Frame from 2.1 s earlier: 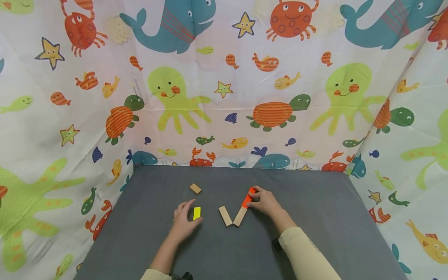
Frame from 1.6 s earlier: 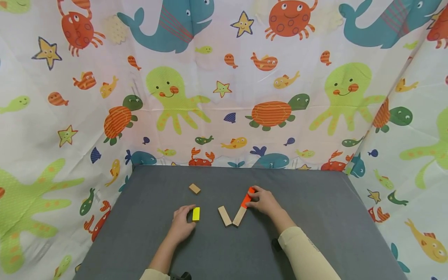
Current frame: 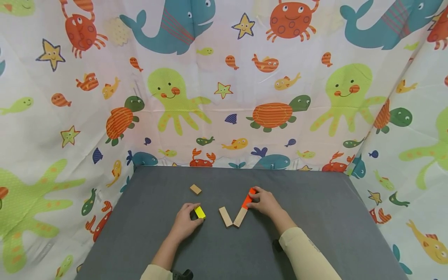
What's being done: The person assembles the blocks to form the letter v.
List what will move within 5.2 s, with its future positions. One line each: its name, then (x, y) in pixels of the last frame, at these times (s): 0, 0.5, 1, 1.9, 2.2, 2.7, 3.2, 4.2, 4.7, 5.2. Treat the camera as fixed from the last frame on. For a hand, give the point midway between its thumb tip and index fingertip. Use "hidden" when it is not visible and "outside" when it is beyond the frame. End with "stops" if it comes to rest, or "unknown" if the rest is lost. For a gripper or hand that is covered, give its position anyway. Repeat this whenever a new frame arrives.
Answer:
yellow block: (200, 212) (202, 205) (208, 199) (216, 198) (219, 199) (219, 200) stops
left hand: (204, 210) (206, 203) (212, 197) (220, 196) (223, 197) (223, 199) (223, 200) (217, 196) (212, 193) (208, 191)

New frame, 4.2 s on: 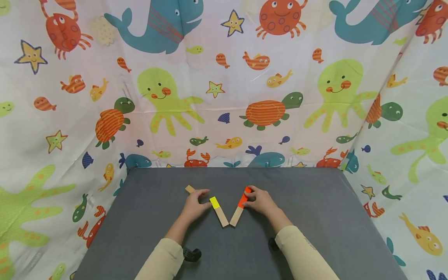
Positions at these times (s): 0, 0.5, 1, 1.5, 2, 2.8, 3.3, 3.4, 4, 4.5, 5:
left hand: (212, 196) (207, 193) (203, 191) (200, 190) (199, 189) (198, 187) (197, 188) stops

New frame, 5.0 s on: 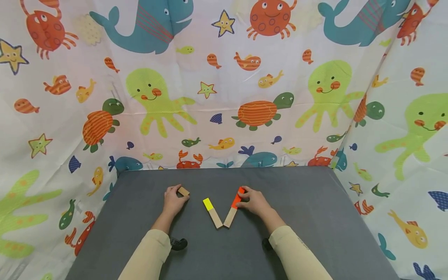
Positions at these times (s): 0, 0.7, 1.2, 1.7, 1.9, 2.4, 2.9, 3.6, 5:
short plain wooden block: (183, 191) (185, 190) (187, 187) (190, 188) (191, 188) (195, 189) (199, 188) (202, 191) (203, 195)
left hand: (187, 189) (189, 188) (191, 185) (194, 186) (195, 186) (198, 186) (203, 187) (205, 189) (206, 192)

